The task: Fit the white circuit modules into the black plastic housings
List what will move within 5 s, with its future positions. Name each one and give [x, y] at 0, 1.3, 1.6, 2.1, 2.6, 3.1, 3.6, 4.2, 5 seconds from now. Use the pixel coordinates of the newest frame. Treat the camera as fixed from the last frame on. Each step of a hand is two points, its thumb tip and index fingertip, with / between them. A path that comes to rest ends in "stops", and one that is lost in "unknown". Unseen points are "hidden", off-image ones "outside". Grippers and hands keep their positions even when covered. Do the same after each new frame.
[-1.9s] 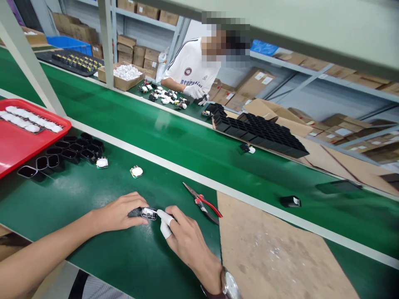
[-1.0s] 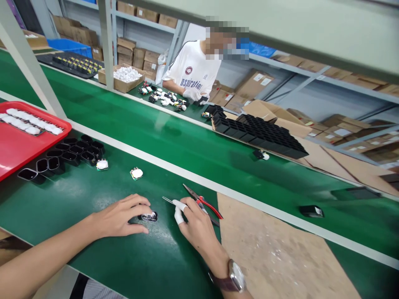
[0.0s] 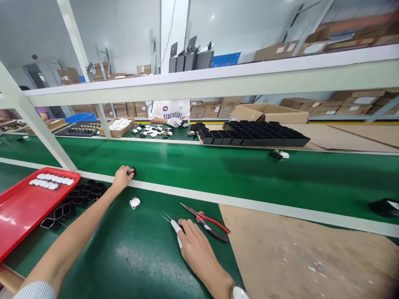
black housing with white module fitted: [132, 173] [163, 190] stops
metal tweezers: [171, 220] [155, 221] [155, 221] [155, 221] [155, 221] [155, 221] [155, 221] [157, 222] [143, 231]
white circuit module: [135, 203] [151, 235] [153, 235] [149, 228] [140, 233] [139, 233] [142, 238] [145, 238] [145, 240]
black plastic housing: hidden [131, 223] [134, 225] [132, 231] [133, 233] [134, 234] [134, 239] [138, 239] [139, 241]
left hand: [137, 168]/[134, 169] [133, 234]/[140, 215] [139, 235]/[141, 207] [136, 244]/[139, 224] [140, 241]/[141, 223] [140, 241]/[143, 226] [144, 247]/[147, 232] [143, 251]/[148, 229] [146, 260]/[147, 234]
right hand: [186, 234]/[175, 228] [158, 237]/[149, 223] [160, 239]/[150, 222] [154, 232]/[147, 215] [148, 239]/[138, 219] [144, 239]/[139, 218] [143, 245]/[141, 236] [172, 231]/[167, 219] [169, 252]/[160, 260]

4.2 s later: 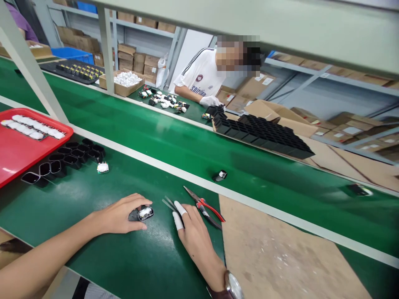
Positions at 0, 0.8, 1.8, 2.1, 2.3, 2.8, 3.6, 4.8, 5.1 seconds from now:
metal tweezers: [173, 207] [160, 218] [160, 217] [160, 217] [161, 217] [157, 214] [155, 213] [155, 206] [164, 210]
left hand: [143, 226]/[151, 206] [148, 236]/[150, 211] [146, 223]/[151, 214] [145, 223]/[152, 213] [145, 222]/[153, 210] [145, 222]/[152, 212] [147, 223]/[151, 215] [147, 222]/[152, 215] [145, 227]/[153, 210]
right hand: [178, 213]/[175, 201] [177, 236]/[165, 241] [178, 230]/[173, 240] [178, 230]/[173, 241] [179, 231]/[173, 241] [173, 227]/[166, 235] [169, 222]/[164, 231] [155, 226]/[149, 214] [176, 215]/[169, 206]

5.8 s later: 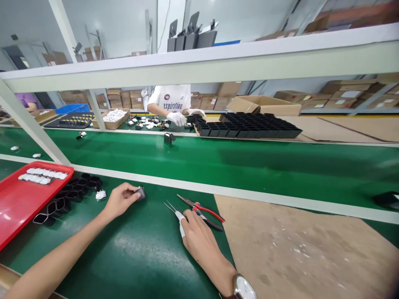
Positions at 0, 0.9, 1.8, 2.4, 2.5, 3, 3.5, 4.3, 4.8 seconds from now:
metal tweezers: [173, 208] [179, 218] [179, 218] [179, 218] [179, 218] [179, 218] [179, 218] [179, 218] [164, 218]
white circuit module: [140, 192] [303, 183] stops
black plastic housing: [141, 194] [299, 186] stops
white circuit module: [101, 195] [101, 195] [141, 221] [141, 220] [142, 217] [137, 219] [136, 221] [136, 221] [141, 224]
black plastic housing: hidden [83, 183] [121, 210] [124, 211] [126, 213] [130, 219] [131, 221] [131, 223] [137, 226]
left hand: [141, 193]/[137, 191] [85, 191]/[89, 189] [127, 213]/[131, 202] [128, 222]/[132, 195] [129, 221]/[133, 197] [135, 226]/[137, 201] [135, 227]/[139, 203] [136, 230]/[141, 207] [141, 235]/[145, 217]
right hand: [192, 226]/[179, 219] [141, 224]/[133, 217] [150, 229]/[138, 219] [148, 223]/[141, 211] [148, 221]/[142, 209] [145, 226]/[136, 215] [143, 225]/[135, 217] [138, 232]/[135, 222] [173, 224]/[166, 217]

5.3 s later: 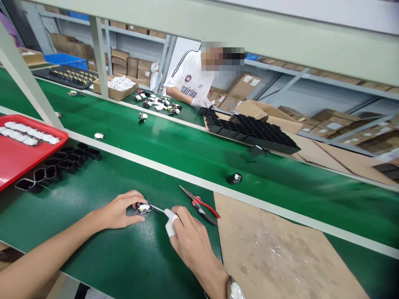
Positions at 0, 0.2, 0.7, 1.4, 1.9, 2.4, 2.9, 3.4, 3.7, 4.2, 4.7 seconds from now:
metal tweezers: [161, 210] [160, 209] [155, 208] [171, 202] [183, 208] [170, 201] [177, 194] [174, 194] [185, 207] stops
white circuit module: [144, 208] [143, 208] [141, 206] [143, 207] [160, 212] [181, 197] [201, 183] [221, 170] stops
black plastic housing: [138, 210] [137, 209] [134, 207] [141, 209] [150, 214] [197, 209] [174, 145] [219, 172] stops
white circuit module: [99, 136] [99, 136] [99, 136] [99, 136] [99, 136] [99, 136] [99, 136] [166, 161] [147, 189] [143, 193] [150, 200]
white circuit module: [58, 115] [58, 115] [58, 115] [58, 115] [58, 115] [58, 115] [58, 115] [58, 115] [58, 115] [128, 138] [129, 182]
left hand: [143, 218]/[147, 206] [143, 218]/[148, 206] [143, 217]/[150, 206] [141, 217]/[147, 211] [143, 216]/[148, 208] [142, 188]/[135, 192] [141, 142]/[139, 141] [162, 165]/[167, 155] [141, 174]/[143, 162] [132, 148]/[132, 142] [107, 162]/[104, 158]
right hand: [175, 219]/[170, 226] [174, 217]/[167, 220] [166, 213]/[158, 212] [183, 208]/[176, 203] [156, 218]/[148, 210] [177, 210]/[171, 202] [189, 207]/[180, 195] [187, 206]/[177, 195] [163, 209]/[160, 197] [147, 197]/[142, 193] [159, 207]/[150, 197]

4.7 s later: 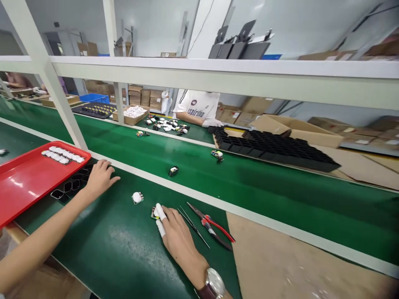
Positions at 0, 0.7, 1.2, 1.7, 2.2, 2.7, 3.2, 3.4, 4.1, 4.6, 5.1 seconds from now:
metal tweezers: [195, 227] [195, 227] [195, 227] [195, 227] [195, 227] [195, 227] [195, 227] [195, 227] [195, 227] [180, 220] [153, 251]
white circuit module: [156, 213] [160, 214] [170, 218] [161, 217] [152, 225] [149, 224] [148, 224] [149, 225] [151, 225] [151, 225] [147, 220]
black plastic housing: hidden hidden [150, 212] [145, 221] [144, 225] [144, 226] [144, 227] [144, 228] [144, 228] [145, 228] [145, 223]
right hand: [165, 222]/[156, 210] [161, 222]/[163, 214] [174, 223]/[172, 211] [168, 226]/[163, 212] [161, 234]/[155, 219] [158, 233]/[151, 221] [157, 235]/[152, 225] [158, 235]/[153, 237] [160, 236]/[150, 227] [182, 228]/[174, 217] [164, 235]/[160, 230]

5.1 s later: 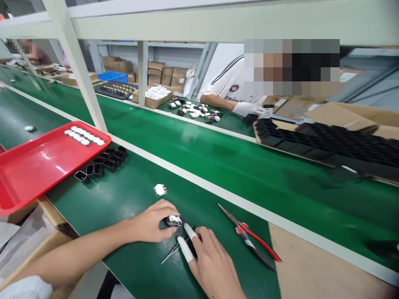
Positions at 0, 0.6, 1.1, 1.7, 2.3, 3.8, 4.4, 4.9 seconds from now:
metal tweezers: [175, 248] [190, 228] [192, 226] [188, 224] [187, 224] [213, 219] [227, 239] [227, 239]
white circuit module: [175, 220] [177, 222] [178, 222] [179, 222] [177, 222] hidden [189, 153] [189, 153]
black plastic housing: [171, 222] [172, 222] [172, 222] [172, 222] [171, 222] [179, 150] [188, 156] [188, 156]
white circuit module: [160, 189] [160, 189] [160, 189] [160, 189] [160, 189] [160, 189] [159, 188] [185, 217]
black plastic housing: hidden hidden hidden hidden hidden hidden [131, 148] [168, 205]
left hand: [175, 229]/[183, 218] [176, 228]/[180, 219] [176, 228]/[181, 219] [177, 229]/[182, 220] [177, 229]/[181, 220] [176, 158]/[177, 149] [140, 152]/[137, 149] [174, 217]/[181, 199]
right hand: [194, 239]/[187, 231] [205, 242]/[197, 238] [211, 242]/[202, 246] [206, 239]/[198, 245] [200, 233]/[196, 243] [230, 241]/[215, 226] [160, 199]/[157, 190] [191, 228]/[186, 212]

